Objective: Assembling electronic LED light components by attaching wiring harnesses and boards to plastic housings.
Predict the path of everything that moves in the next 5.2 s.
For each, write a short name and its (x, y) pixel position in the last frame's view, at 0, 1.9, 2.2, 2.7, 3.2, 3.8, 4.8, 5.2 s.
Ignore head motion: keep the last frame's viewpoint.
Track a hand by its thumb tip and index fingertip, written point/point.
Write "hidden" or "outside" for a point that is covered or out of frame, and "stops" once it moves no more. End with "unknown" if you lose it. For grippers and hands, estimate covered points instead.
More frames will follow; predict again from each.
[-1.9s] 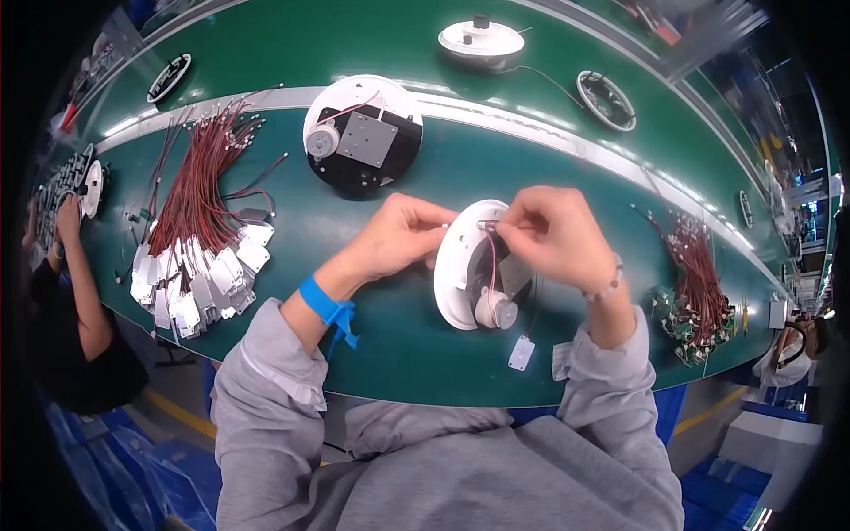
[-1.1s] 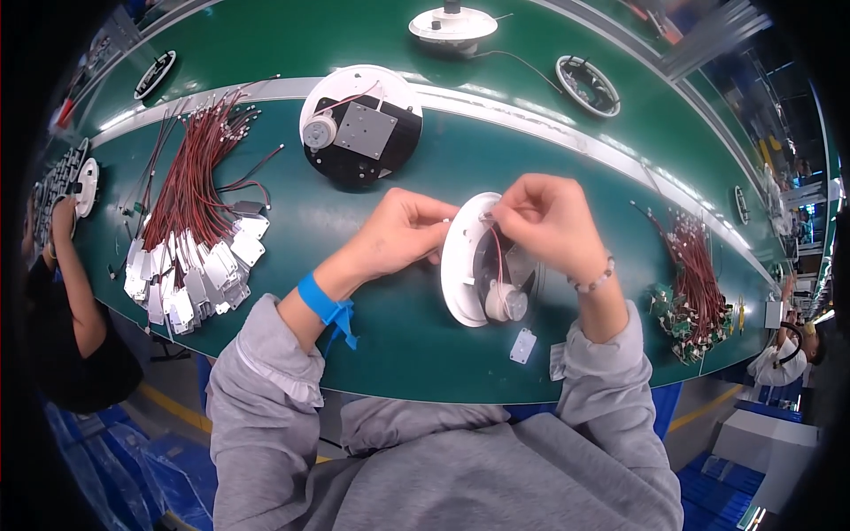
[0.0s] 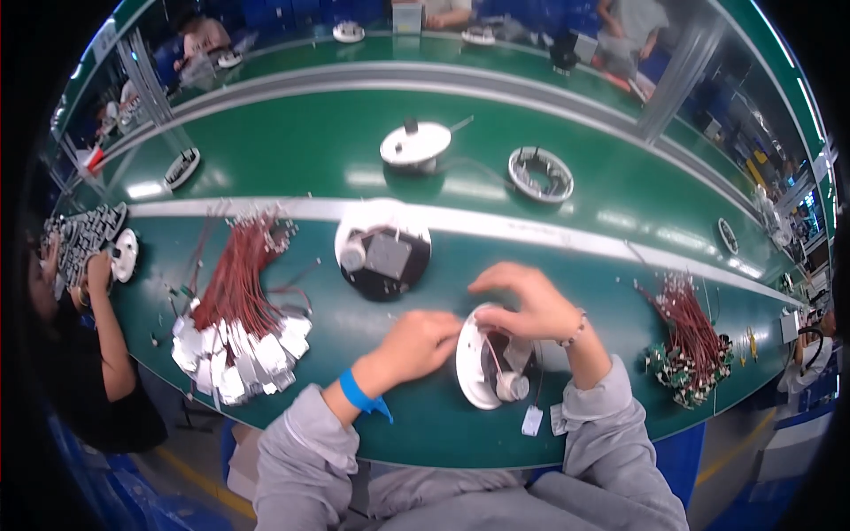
round white housing with motor: (491, 357) (485, 354) (495, 348) (486, 360) (171, 225) (146, 241) stops
round white housing with motor: (416, 146) (416, 146) (416, 146) (416, 146) (416, 146) (416, 146) (509, 333) (491, 354)
left hand: (460, 340)/(465, 335) (462, 353)/(470, 287) (478, 356)/(485, 295) (465, 373)/(482, 338) (171, 272)/(163, 262) (260, 196)/(252, 175) (458, 360)/(451, 316) (476, 362)/(477, 348)
right hand: (484, 312)/(480, 292) (496, 289)/(475, 255) (499, 286)/(483, 237) (510, 268)/(485, 237) (480, 227)/(466, 214) (528, 311)/(525, 301) (550, 293)/(527, 264) (509, 355)/(491, 351)

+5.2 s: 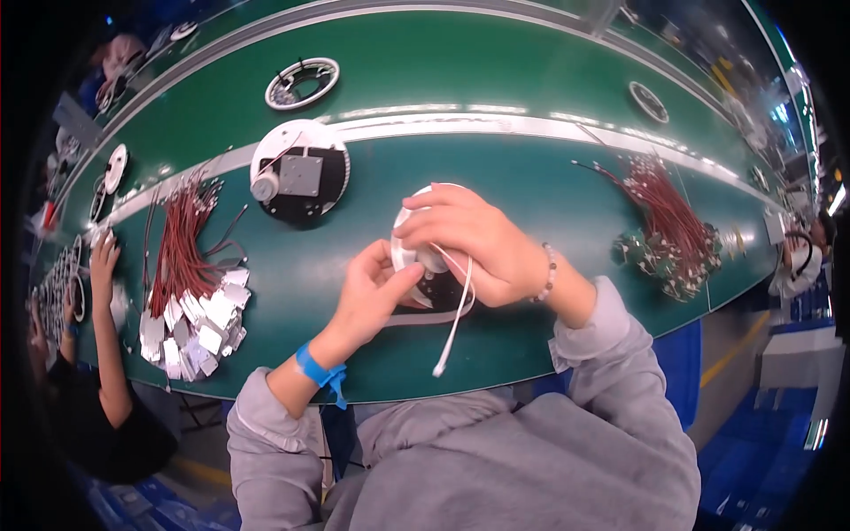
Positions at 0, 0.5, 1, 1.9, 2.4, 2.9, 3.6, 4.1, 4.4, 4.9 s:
round white housing with motor: (432, 252) (455, 244) (465, 243) (457, 246) (452, 242) (459, 272) (470, 268) (468, 266) (468, 269) (477, 270)
left hand: (419, 265)/(420, 251) (450, 278)/(448, 260) (452, 299)/(446, 269) (453, 301)/(448, 271) (415, 238)/(423, 194) (462, 221)/(471, 226) (425, 189)/(432, 200) (276, 184)/(295, 197) (193, 254)/(186, 263) (142, 247)/(137, 254)
right hand: (446, 246)/(424, 246) (518, 102)/(467, 174) (496, 159)/(492, 156) (496, 214)/(481, 209) (474, 204)/(477, 203) (474, 226)/(473, 223) (488, 167)/(466, 201) (478, 216)/(482, 227) (490, 178)/(475, 213) (582, 185)/(579, 200)

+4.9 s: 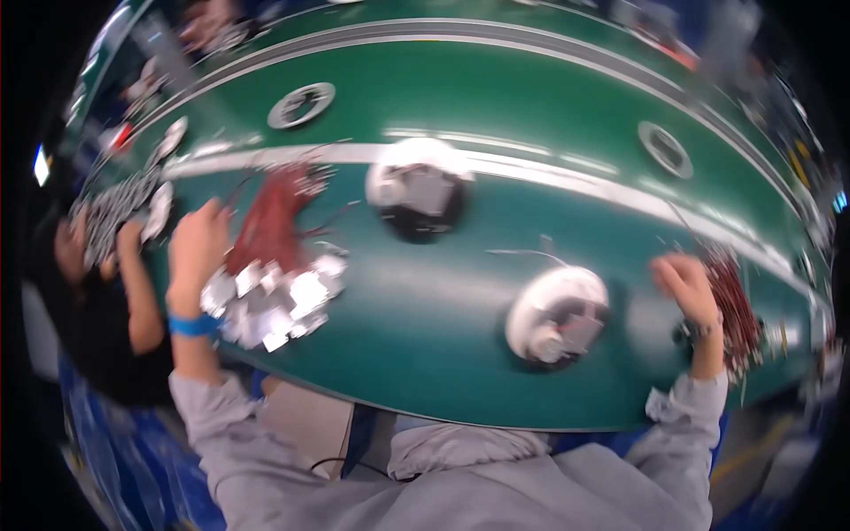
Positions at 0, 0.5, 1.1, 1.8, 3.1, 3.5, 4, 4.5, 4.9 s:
red-black wire with white LED board: (228, 212) (172, 199) (337, 232) (313, 221) (615, 273) (606, 275) (596, 281) (613, 295) (609, 296)
red-black wire with green circuit board: hidden hidden (743, 278) (800, 285) (628, 256) (627, 271) (624, 286) (622, 298) (613, 297)
left hand: (225, 213)/(217, 218) (147, 186)/(162, 176) (321, 196)/(337, 221) (302, 202)/(319, 225) (599, 244)/(579, 252) (604, 286)/(596, 263) (578, 292)/(570, 271) (561, 263)/(562, 271) (554, 261)/(548, 273)
right hand: (661, 263)/(654, 275) (706, 297)/(716, 295) (731, 295)/(731, 290) (805, 271)/(807, 272) (624, 274)/(623, 266) (618, 279)/(616, 262) (609, 292)/(612, 265) (603, 295)/(603, 288) (605, 299)/(607, 295)

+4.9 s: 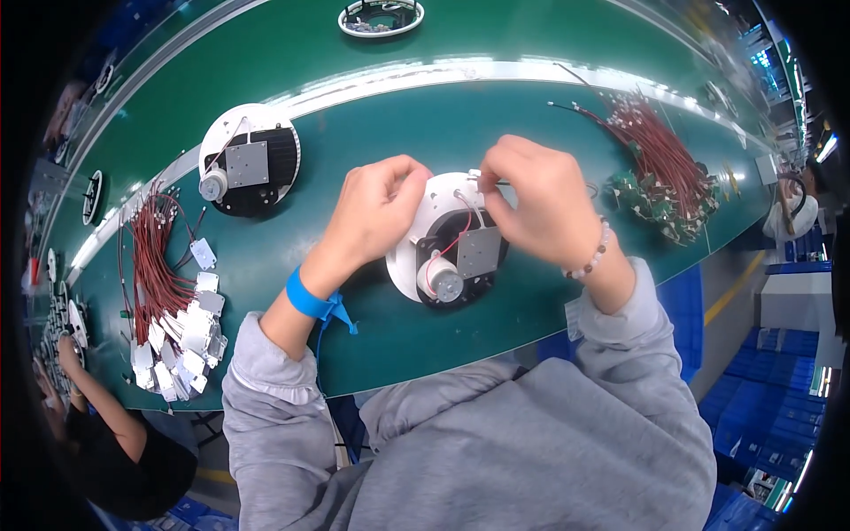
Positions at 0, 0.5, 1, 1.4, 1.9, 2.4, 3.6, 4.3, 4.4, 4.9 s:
round white housing with motor: (446, 240) (445, 246) (450, 244) (449, 247) (451, 252) (453, 249) (457, 252) (461, 250) (457, 253) (459, 257)
red-black wire with white LED board: (498, 185) (498, 194) (498, 198) (489, 205) (476, 219) (478, 206) hidden hidden hidden hidden
red-black wire with green circuit board: (505, 185) (505, 194) (504, 197) (577, 194) (457, 189) (525, 200) (499, 197) (534, 234) (539, 240) (565, 270)
left hand: (418, 169)/(421, 184) (426, 174)/(412, 193) (428, 176)/(408, 204) (432, 178)/(408, 209) (429, 194)/(445, 197) (431, 200)/(438, 203) (436, 205)/(446, 202) (436, 205)/(449, 199) (440, 208)/(453, 203) (450, 213)/(465, 204)
right hand: (496, 189)/(495, 184) (494, 200)/(498, 193) (498, 201)/(497, 194) (482, 201)/(481, 197) (463, 204)/(465, 201) (501, 176)/(490, 166) (485, 199)/(498, 196) (488, 219)/(478, 211) (489, 209)/(485, 205) (473, 213)/(480, 209)

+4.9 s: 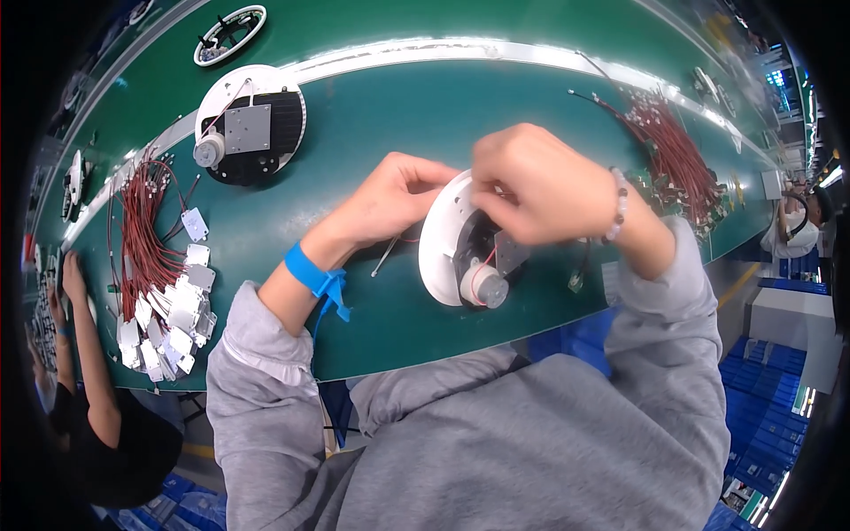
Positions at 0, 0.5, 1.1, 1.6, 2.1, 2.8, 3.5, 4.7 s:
round white housing with motor: (471, 240) (474, 224) (481, 224) (486, 220) (481, 218) (500, 232) (486, 246) (80, 272)
red-black wire with white LED board: hidden hidden hidden hidden hidden (361, 191) (355, 180) (82, 353)
red-black wire with green circuit board: (582, 263) (587, 248) (578, 245) (577, 237) (563, 219) (375, 187) (364, 182) (82, 353)
left hand: (465, 193)/(480, 184) (458, 182)/(475, 167) (465, 186)/(479, 171) (458, 185)/(473, 174) (454, 169)/(470, 163) (252, 187)/(260, 183) (468, 177)/(465, 131) (91, 261)/(89, 270)
right hand: (491, 194)/(498, 192) (503, 181)/(500, 173) (495, 179)/(492, 175) (494, 168)/(497, 168) (498, 175)/(505, 161) (486, 168)/(476, 180) (493, 173)/(485, 180) (450, 295)/(432, 296)

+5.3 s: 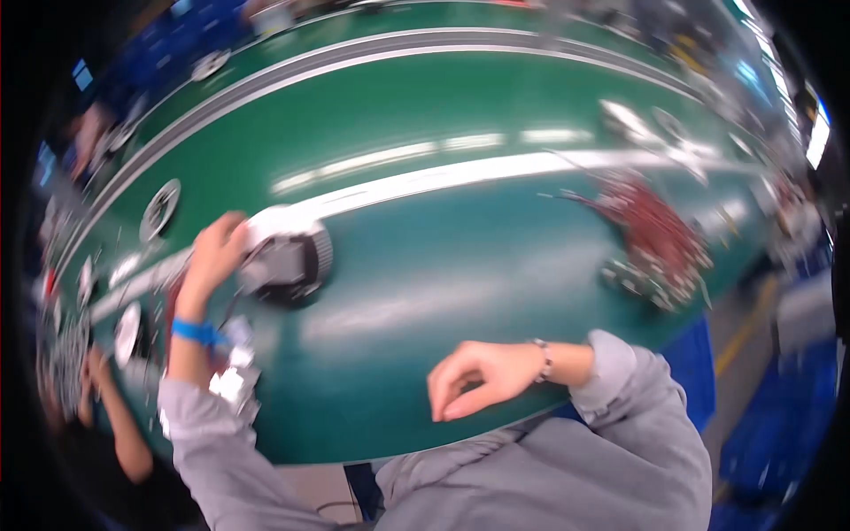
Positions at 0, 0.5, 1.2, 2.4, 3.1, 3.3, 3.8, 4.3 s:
round white housing with motor: (284, 256) (388, 323) (402, 337) (417, 347) stops
red-black wire with white LED board: (239, 332) (239, 332) (239, 332) hidden (225, 302) (316, 394) (454, 375) (442, 283)
red-black wire with green circuit board: hidden hidden (662, 211) (432, 277) (430, 222) (408, 257) (393, 240) (505, 325)
left hand: (238, 224)/(237, 223) (332, 290)/(337, 301) (346, 315)/(351, 297) (271, 307)/(262, 293) (227, 304)/(230, 299) (342, 326)/(346, 324) (402, 271)/(439, 306) (509, 395)/(525, 358)
right hand: (459, 412)/(446, 416) (622, 232)/(628, 227) (664, 215)/(665, 207) (423, 287)/(409, 280) (435, 222)/(427, 231) (394, 237)/(387, 253) (389, 218)/(375, 239) (439, 150)/(429, 156)

